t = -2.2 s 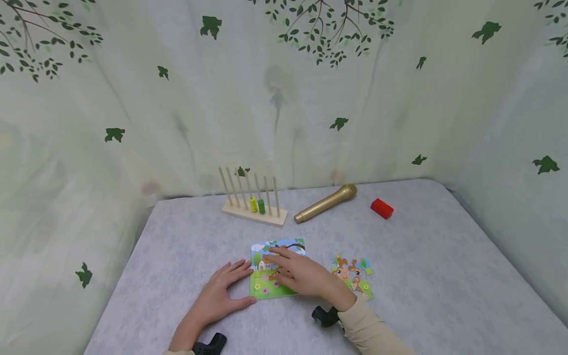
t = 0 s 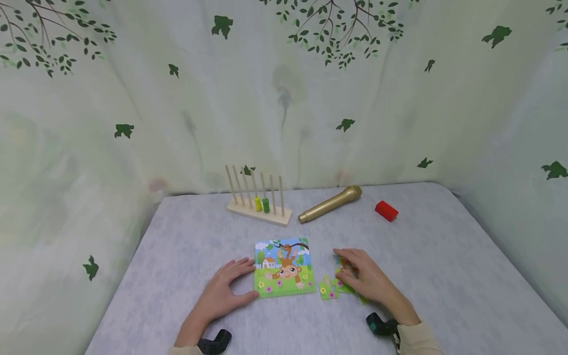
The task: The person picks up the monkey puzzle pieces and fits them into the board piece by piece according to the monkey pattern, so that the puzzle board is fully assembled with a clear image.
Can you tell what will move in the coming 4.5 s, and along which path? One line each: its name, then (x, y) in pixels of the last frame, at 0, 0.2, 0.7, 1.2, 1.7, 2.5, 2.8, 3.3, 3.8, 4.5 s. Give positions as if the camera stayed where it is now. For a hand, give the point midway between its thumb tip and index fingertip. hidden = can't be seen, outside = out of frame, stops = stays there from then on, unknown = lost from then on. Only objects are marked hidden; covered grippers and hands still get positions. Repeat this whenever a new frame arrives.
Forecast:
right hand: (326, 263) (327, 263) (329, 261) (329, 262) (330, 263) (330, 262) (329, 268) (327, 274) (329, 266) (323, 264)

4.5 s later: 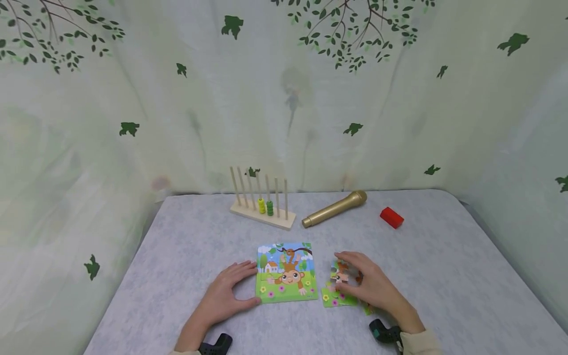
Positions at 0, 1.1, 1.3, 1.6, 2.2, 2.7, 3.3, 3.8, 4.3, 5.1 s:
puzzle piece with monkey face center: (340, 273) (317, 265) (311, 265) (306, 266) (298, 270) (294, 271) (289, 272) stops
right hand: (326, 270) (303, 265) (299, 265) (293, 265) (283, 268) (279, 268) (274, 270) (272, 274) (271, 275) (275, 269)

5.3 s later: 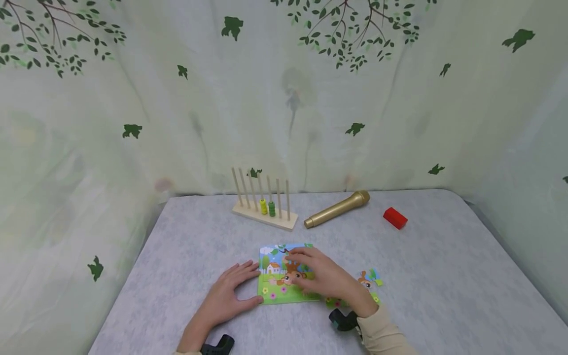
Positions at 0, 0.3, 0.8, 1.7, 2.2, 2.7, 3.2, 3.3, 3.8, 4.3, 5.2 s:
puzzle piece with monkey eye, ear and sky: (369, 279) (369, 279) (369, 279) (369, 279) (369, 279) (368, 280) (367, 280) (366, 279) (356, 275) (343, 271) (319, 267)
right hand: (281, 270) (291, 270) (315, 268) (349, 273) (359, 276) (364, 279) (364, 279) (364, 279) (352, 276) (340, 271) (316, 267)

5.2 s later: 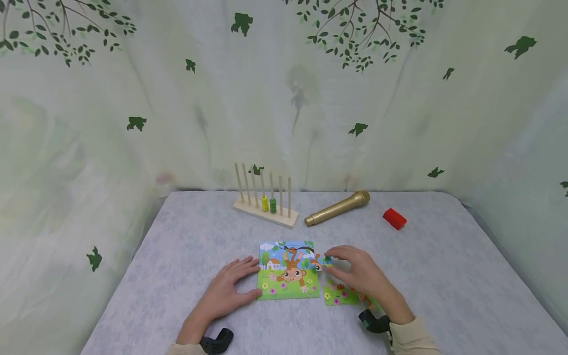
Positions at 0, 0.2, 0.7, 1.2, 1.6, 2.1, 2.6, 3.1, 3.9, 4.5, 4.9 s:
puzzle piece with monkey eye, ear and sky: (321, 263) (319, 263) (308, 264) (304, 266) stops
right hand: (317, 263) (315, 263) (305, 264) (300, 269) (298, 271) (297, 273) (297, 271) (298, 271) (304, 269) (316, 278) (320, 283)

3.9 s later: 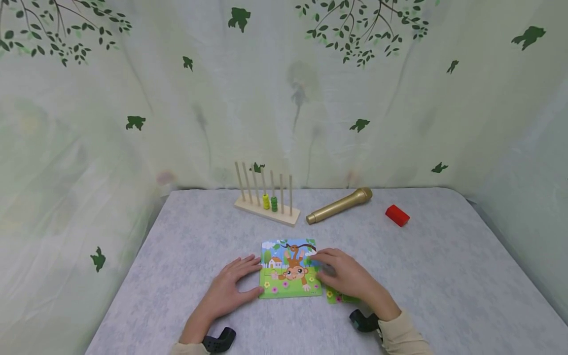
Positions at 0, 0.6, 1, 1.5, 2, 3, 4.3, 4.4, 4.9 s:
green corner puzzle piece with yellow and pink flowers: (335, 296) (335, 296) (335, 296) (335, 296) (334, 293) (332, 287) (312, 278) (311, 278) (303, 277)
right hand: (305, 267) (317, 276) (322, 281) (324, 290) (324, 291) (321, 286) (303, 277) (302, 277) (294, 278)

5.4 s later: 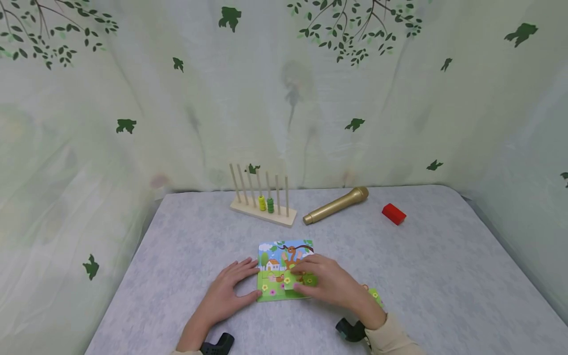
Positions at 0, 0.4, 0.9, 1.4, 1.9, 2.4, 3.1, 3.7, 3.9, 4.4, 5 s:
green corner puzzle piece with yellow and pink flowers: (293, 281) (286, 283) (280, 284) (273, 287) stops
right hand: (283, 282) (278, 283) (270, 285) (265, 289) (263, 289) (262, 289) (269, 286) (286, 281) (291, 281) (306, 281) (322, 283)

